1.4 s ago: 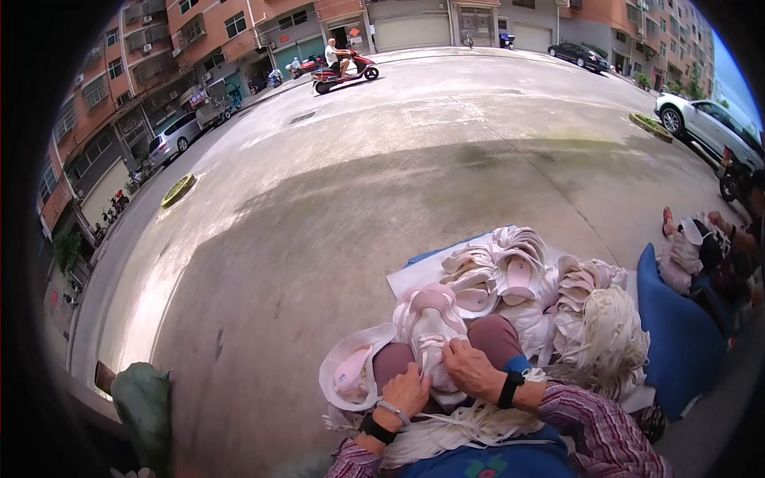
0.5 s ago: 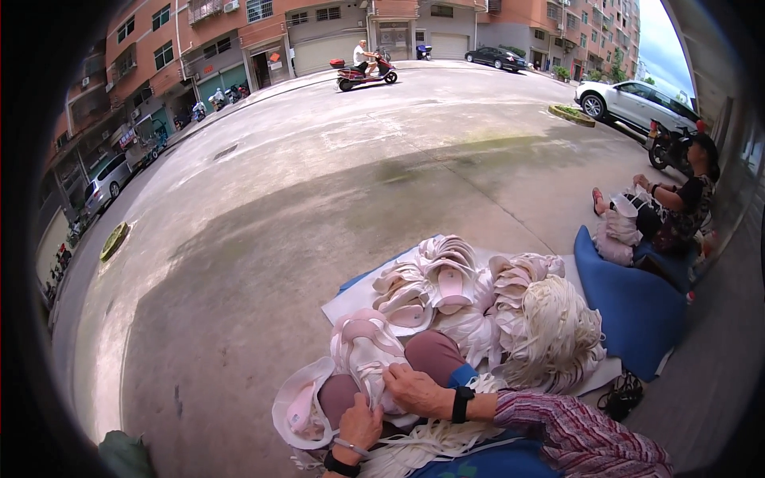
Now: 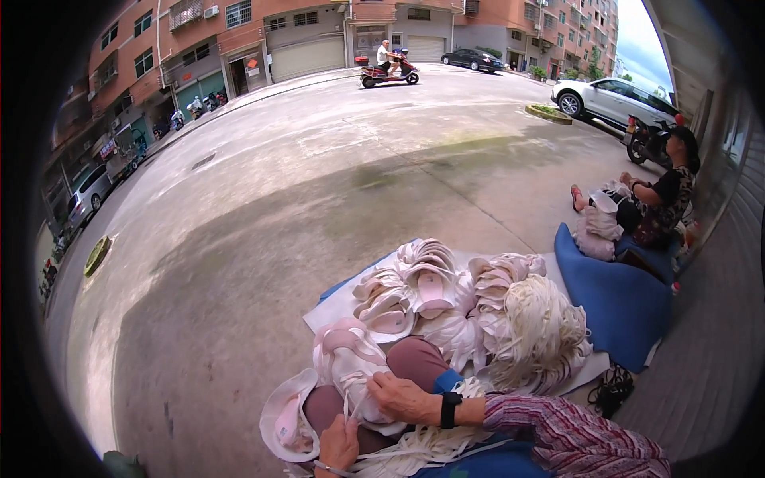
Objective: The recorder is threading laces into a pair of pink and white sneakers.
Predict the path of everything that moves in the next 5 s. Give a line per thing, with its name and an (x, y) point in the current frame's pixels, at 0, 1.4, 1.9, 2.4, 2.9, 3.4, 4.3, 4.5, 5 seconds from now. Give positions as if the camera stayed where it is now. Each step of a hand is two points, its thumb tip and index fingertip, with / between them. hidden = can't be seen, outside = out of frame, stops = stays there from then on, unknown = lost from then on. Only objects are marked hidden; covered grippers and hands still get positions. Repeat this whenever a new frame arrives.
left hand: (354, 420)/(348, 425) (381, 432)/(389, 444) (379, 423)/(381, 437) (352, 398)/(349, 392) (350, 388)/(347, 389) (372, 415)/(357, 421) (370, 416)/(375, 419) (372, 414)/(376, 417) (365, 416)/(371, 417)
right hand: (383, 404)/(371, 385) (386, 399)/(379, 382) (390, 400)/(376, 381) (375, 391)/(358, 384) (387, 396)/(367, 376) (397, 404)/(381, 388) (393, 401)/(394, 382) (394, 399)/(396, 383) (400, 397)/(397, 385)

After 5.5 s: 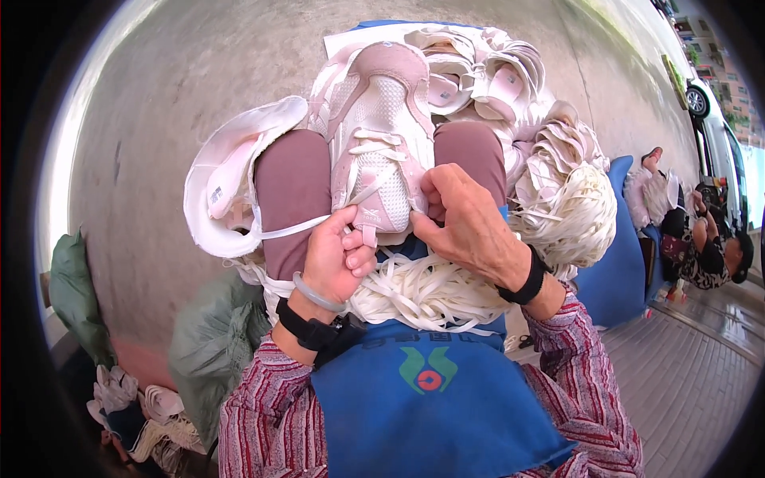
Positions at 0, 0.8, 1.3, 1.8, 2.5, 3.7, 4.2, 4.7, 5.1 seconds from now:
pink and white sneaker upper: (380, 141) (384, 149) (383, 153) (390, 146) (374, 211) (390, 157) (388, 150) stops
white shoelace: (375, 158) (376, 165) (355, 204) (372, 220) (362, 222) (386, 178) (395, 171) (385, 158) (386, 154)
left hand: (348, 205)/(360, 217) (358, 229)/(374, 250) (381, 328)/(397, 347) (403, 390)/(414, 398) (409, 375)/(412, 376) (368, 217)/(352, 197) (245, 170)/(245, 211) (95, 270)/(100, 278) (84, 293)/(85, 285)
right hand: (421, 215)/(430, 188) (432, 221)/(442, 198) (405, 231)/(392, 198) (380, 218)/(376, 205) (230, 401)/(204, 377) (434, 223)/(422, 232) (492, 201)/(484, 227) (537, 158)/(529, 178) (511, 207)/(502, 193)

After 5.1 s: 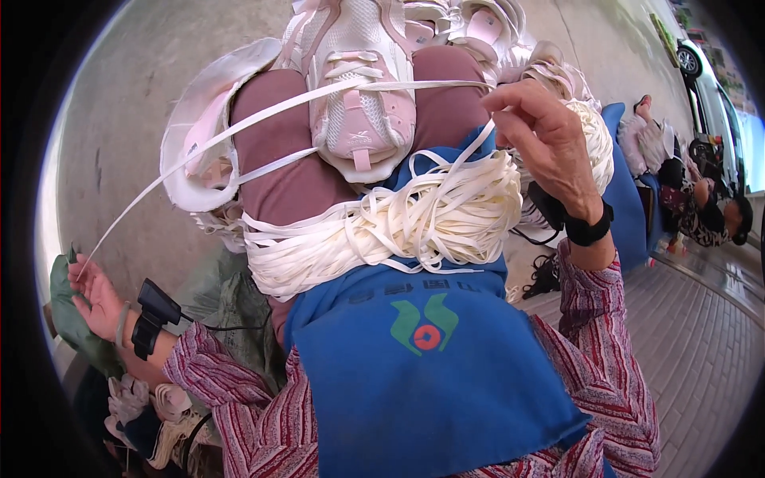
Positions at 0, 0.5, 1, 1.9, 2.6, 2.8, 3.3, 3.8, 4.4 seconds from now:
white shoelace: (356, 84) (354, 85) (351, 87) (357, 83) (355, 83) (352, 82) (350, 84) (347, 81) (340, 70)
left hand: (76, 297)/(75, 288) (207, 111)/(230, 102) (297, 110)/(297, 108) (309, 91)/(304, 90) (306, 91)/(304, 96) (297, 91)/(297, 94) (311, 90)/(308, 92) (324, 129)/(302, 85) (308, 97)/(309, 82)
right hand: (497, 121)/(487, 108) (454, 144)/(447, 138) (495, 116)/(484, 102) (458, 130)/(448, 111) (413, 91)/(413, 87) (428, 74)/(425, 72) (406, 91)/(412, 90) (395, 105)/(399, 95) (381, 95)/(394, 87)

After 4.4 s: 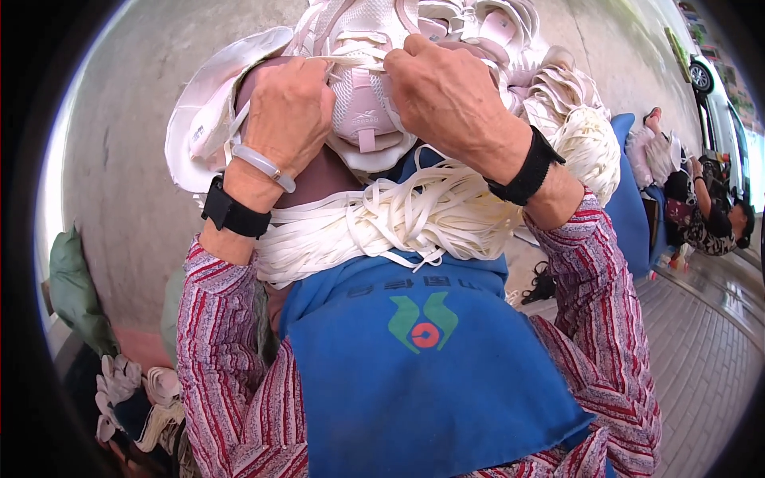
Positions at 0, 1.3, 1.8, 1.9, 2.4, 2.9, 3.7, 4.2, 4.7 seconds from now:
pink and white sneaker upper: (362, 72) (378, 60) (369, 48) (376, 42) (377, 54) (385, 41) (387, 55) (370, 43) (367, 51)
white shoelace: (356, 60) (367, 48) (346, 54) (360, 49) (374, 56) (385, 44) (390, 45) (349, 47) (353, 51)
left hand: (323, 84)/(325, 70) (372, 102)/(370, 102) (387, 90)/(392, 82) (391, 91)/(394, 84) (342, 82)/(337, 85) (388, 76)/(386, 59) (376, 74)/(368, 75) (320, 92)/(323, 98) (302, 108)/(318, 101)
right hand: (395, 87)/(408, 80) (410, 59)/(415, 65) (403, 80)/(406, 73) (410, 72)/(415, 71) (410, 89)/(430, 58) (414, 99)/(433, 76) (416, 98)/(417, 60) (360, 108)/(358, 93) (398, 129)/(362, 111)

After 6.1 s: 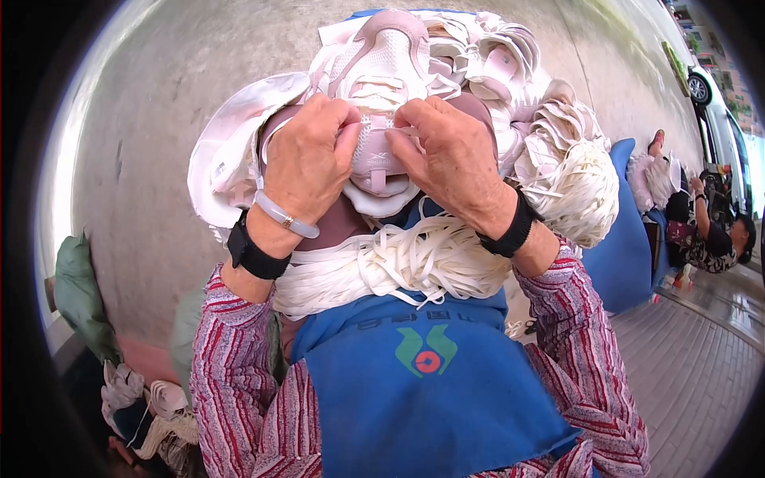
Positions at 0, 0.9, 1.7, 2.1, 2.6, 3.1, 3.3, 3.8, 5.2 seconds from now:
white shoelace: (378, 105) (386, 112) (366, 110) (363, 107) (360, 109) (375, 112) (390, 129) (386, 118) (388, 108)
left hand: (354, 127)/(351, 124) (358, 126)/(362, 111) (375, 194)/(385, 192) (365, 186)/(378, 189) (354, 174)/(363, 182) (395, 136)/(422, 156) (492, 210)/(490, 240) (357, 145)/(357, 130) (341, 176)/(357, 175)
right hand: (401, 134)/(406, 127) (400, 126)/(408, 119) (402, 136)/(405, 129) (406, 134)/(407, 126) (404, 132)/(407, 125) (466, 229)/(468, 226) (475, 145)/(464, 158) (397, 165)/(407, 136) (423, 117)/(428, 120)

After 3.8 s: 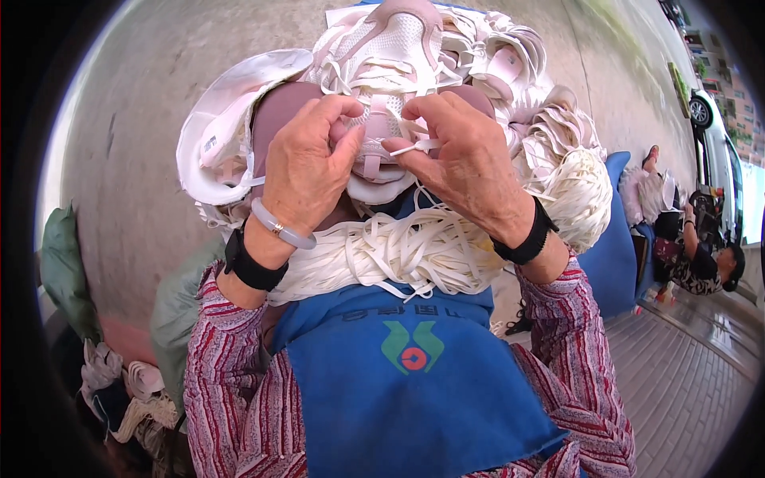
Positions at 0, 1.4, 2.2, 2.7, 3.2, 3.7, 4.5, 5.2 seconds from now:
pink and white sneaker upper: (386, 98) (384, 91) (376, 84) (383, 89) (376, 86) (375, 87) (359, 93) (365, 77)
white shoelace: (388, 102) (391, 91) (386, 86) (384, 88) (371, 82) (366, 87) (354, 85) (357, 84)
left hand: (355, 127)/(356, 112) (335, 158)/(352, 159) (353, 134)/(361, 136) (355, 112)/(374, 119) (357, 92)/(383, 110) (362, 100)/(378, 110) (372, 136)/(391, 133) (341, 106)/(379, 116)
right hand: (395, 151)/(408, 122) (427, 104)/(431, 108) (422, 100)/(422, 95) (407, 109)/(407, 111) (406, 105)/(403, 97) (398, 103)/(388, 91) (384, 108)/(384, 99) (383, 101)/(383, 91)

